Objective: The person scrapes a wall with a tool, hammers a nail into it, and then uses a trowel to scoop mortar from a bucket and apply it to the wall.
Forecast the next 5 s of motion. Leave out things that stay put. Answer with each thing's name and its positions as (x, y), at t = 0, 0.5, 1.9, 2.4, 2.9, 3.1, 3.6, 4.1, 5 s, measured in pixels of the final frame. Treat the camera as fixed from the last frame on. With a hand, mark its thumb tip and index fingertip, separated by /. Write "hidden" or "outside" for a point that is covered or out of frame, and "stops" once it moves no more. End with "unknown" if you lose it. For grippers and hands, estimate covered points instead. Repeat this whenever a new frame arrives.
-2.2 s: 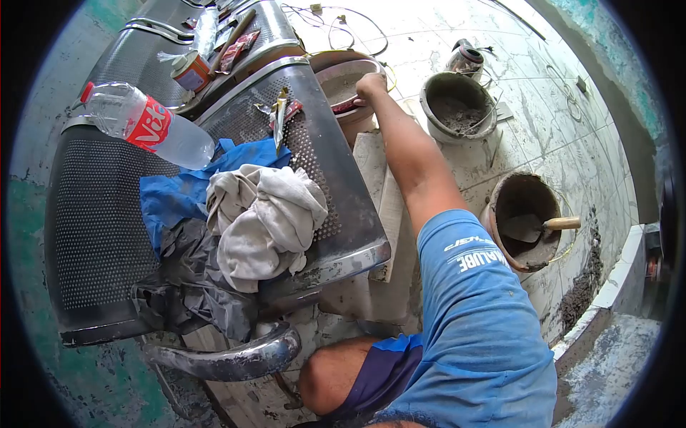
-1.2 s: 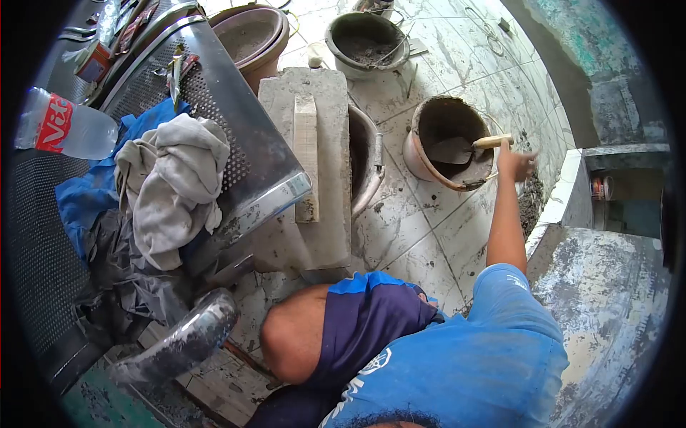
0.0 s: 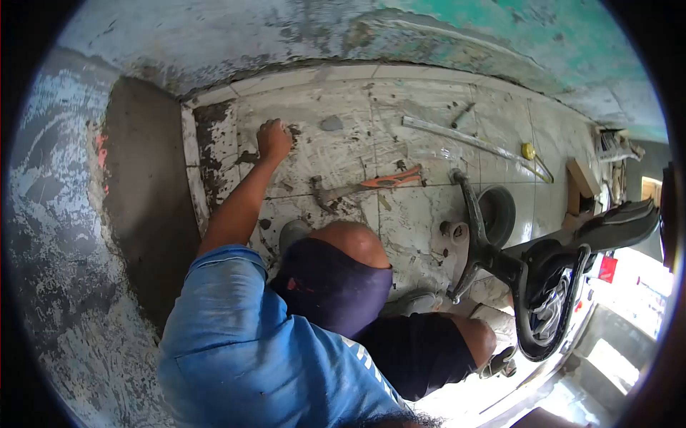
mortar bucket with yellow handle: hidden hidden (260, 204) (235, 213) (254, 208) (254, 209) (255, 216) (266, 255) (291, 261)
wooden-handled trowel: (254, 166) (254, 166) (254, 166) (254, 166) (254, 166) (255, 167) (297, 157) (281, 90) (252, 103)
hammer with orange handle: (370, 184) (370, 184) (370, 184) (391, 170) (402, 174) stops

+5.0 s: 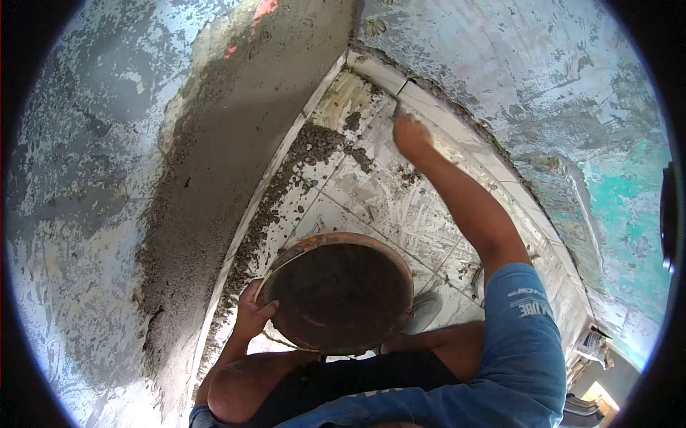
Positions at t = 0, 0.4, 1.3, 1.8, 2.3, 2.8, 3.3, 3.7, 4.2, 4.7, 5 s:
mortar bucket with yellow handle: (337, 292) (337, 292) (339, 292) (339, 293) (340, 292) (339, 293) (331, 254) (334, 250) (351, 255) (360, 253) (361, 244)
wooden-handled trowel: (399, 110) (381, 132) (414, 94) (401, 84) (391, 81) (431, 124) (431, 234) (367, 218) (391, 200) (391, 181) (389, 214)
left hand: (277, 303)/(274, 280) (278, 301)/(278, 278) (281, 298)/(281, 276) (282, 299)/(281, 274) (282, 298)/(282, 274) (281, 299)/(282, 275) (284, 265)/(275, 229) (280, 257)/(274, 223) (299, 245)/(299, 208) (317, 233)/(316, 194) (309, 229)/(311, 191)
right hand: (402, 128)/(403, 118) (410, 159)/(411, 150) (412, 118)/(418, 97) (408, 129)/(417, 105) (400, 127)/(408, 106) (430, 174)/(436, 165) (460, 293)/(470, 276) (400, 259)/(404, 254) (415, 254)/(418, 245) (414, 252)/(418, 250) (423, 261)/(428, 260)

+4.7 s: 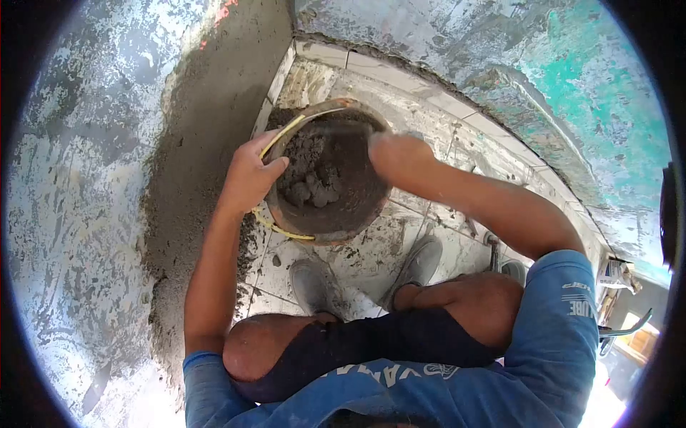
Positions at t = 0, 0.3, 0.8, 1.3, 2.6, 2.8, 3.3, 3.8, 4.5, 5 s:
mortar bucket with yellow handle: (327, 171) (327, 167) (325, 170) (325, 173) (336, 171) (348, 169) (365, 174) (364, 177) (339, 167) (335, 168)
wooden-handled trowel: (352, 129) (359, 160) (346, 129) (350, 157) (364, 163) (358, 190) hidden hidden (325, 181) (350, 147)
left hand: (286, 159)/(281, 133) (280, 160)/(277, 135) (277, 161)/(279, 137) (278, 163)/(280, 139) (298, 168)/(295, 142) (307, 171)/(303, 145) (324, 175)/(322, 148) (314, 170)/(311, 144) (299, 154)/(300, 130) (288, 152)/(288, 129)
right hand: (380, 171)/(385, 170) (394, 181)/(400, 182) (371, 170)/(374, 170) (376, 180)/(381, 181) (387, 195)/(394, 194) (386, 205)/(390, 204) (399, 193)/(399, 190) (383, 191)/(388, 187) (362, 205)/(354, 187) (382, 189)/(378, 176)

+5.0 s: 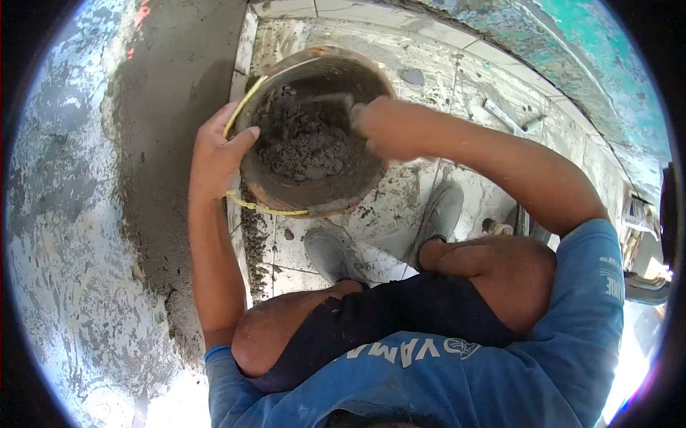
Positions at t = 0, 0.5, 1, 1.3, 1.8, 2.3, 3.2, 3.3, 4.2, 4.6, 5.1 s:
mortar bucket with yellow handle: (316, 132) (321, 136) (321, 142) (322, 145) (327, 137) (323, 134) (315, 136) (315, 136) (316, 140) (303, 142) (318, 134)
wooden-handled trowel: (332, 102) (348, 93) (384, 136) (400, 159) (339, 187) (341, 115) (385, 101) (385, 126) (387, 130) stops
left hand: (254, 130)/(252, 102) (263, 133)/(260, 104) (283, 144)/(274, 111) (290, 147)/(283, 113) (280, 137)/(273, 110) (266, 137)/(258, 110) (276, 143)/(265, 117) (277, 144)/(265, 117) (284, 146)/(273, 115) (273, 145)/(261, 117) (265, 139)/(256, 114)
right hand: (379, 144)/(373, 129) (386, 137)/(390, 129) (400, 129)/(415, 129) (398, 162)/(407, 167) (350, 195)/(350, 199) (382, 152)/(378, 141) (433, 127)/(436, 124) (424, 150)/(428, 144) (330, 110)/(331, 102) (355, 104)/(361, 102) (520, 134)/(521, 139)

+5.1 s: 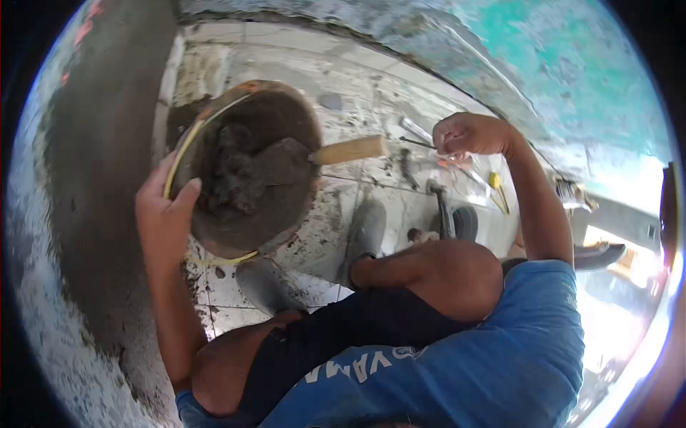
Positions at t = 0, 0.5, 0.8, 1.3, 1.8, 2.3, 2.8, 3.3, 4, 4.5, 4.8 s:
mortar bucket with yellow handle: (247, 171) (258, 172) (253, 178) (248, 184) (244, 179) (244, 180) (249, 183) (239, 180) (246, 189) (243, 187) (240, 187)
wooden-handled trowel: (309, 158) (309, 158) (300, 166) (290, 163) (266, 175) (289, 151) (273, 187) (254, 207) (251, 227) stops
left hand: (195, 180)/(183, 153) (203, 180)/(191, 151) (210, 185)/(197, 155) (218, 188)/(203, 155) (206, 189)/(191, 162) (205, 185)/(188, 156) (221, 188)/(206, 157) (200, 193)/(184, 167) (218, 199)/(204, 168) (206, 198)/(194, 167) (205, 197)/(191, 167)
right hand: (442, 152)/(443, 156) (398, 141)/(407, 118) (328, 179)/(333, 156) (323, 165)/(328, 158) (295, 185)/(301, 175) (319, 152)/(342, 142) (297, 183)/(310, 174) (296, 208)/(311, 196) (284, 160)/(285, 156) (296, 191)/(278, 192) (295, 177)/(287, 174)

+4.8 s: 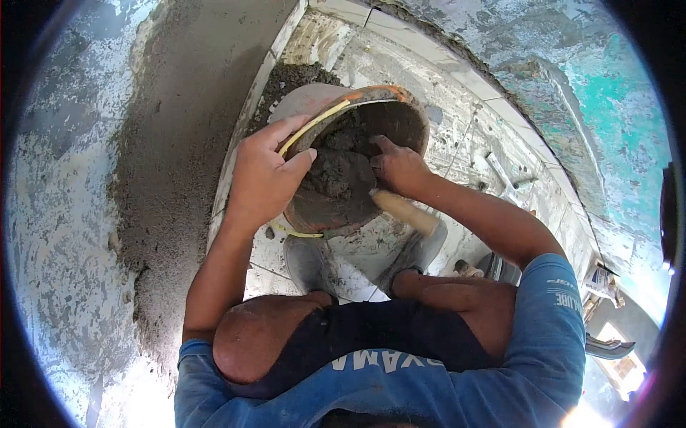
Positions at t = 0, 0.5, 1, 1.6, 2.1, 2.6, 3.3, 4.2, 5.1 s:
mortar bucket with yellow handle: (349, 159) (355, 160) (346, 156) (356, 152) (365, 157) (350, 156) (343, 159) (349, 161) (341, 159)
wooden-handled trowel: (376, 196) (376, 196) (376, 196) (376, 196) (430, 183) (399, 158) (358, 159) (353, 182) (349, 198)
left hand: (311, 155)/(305, 121) (319, 161)/(319, 126) (308, 151)/(302, 117) (297, 140)/(292, 109) (314, 146)/(305, 114) (310, 150)/(301, 116) (309, 157)/(301, 122) (317, 156)/(308, 123) (306, 154)/(292, 121)
right hand: (385, 171)/(378, 166) (386, 171)/(378, 151) (392, 158)/(399, 155) (527, 224)/(526, 209) (419, 198)/(431, 172) (444, 165)/(431, 152) (399, 180)/(403, 170) (381, 181)/(401, 178) (400, 195)/(409, 187)

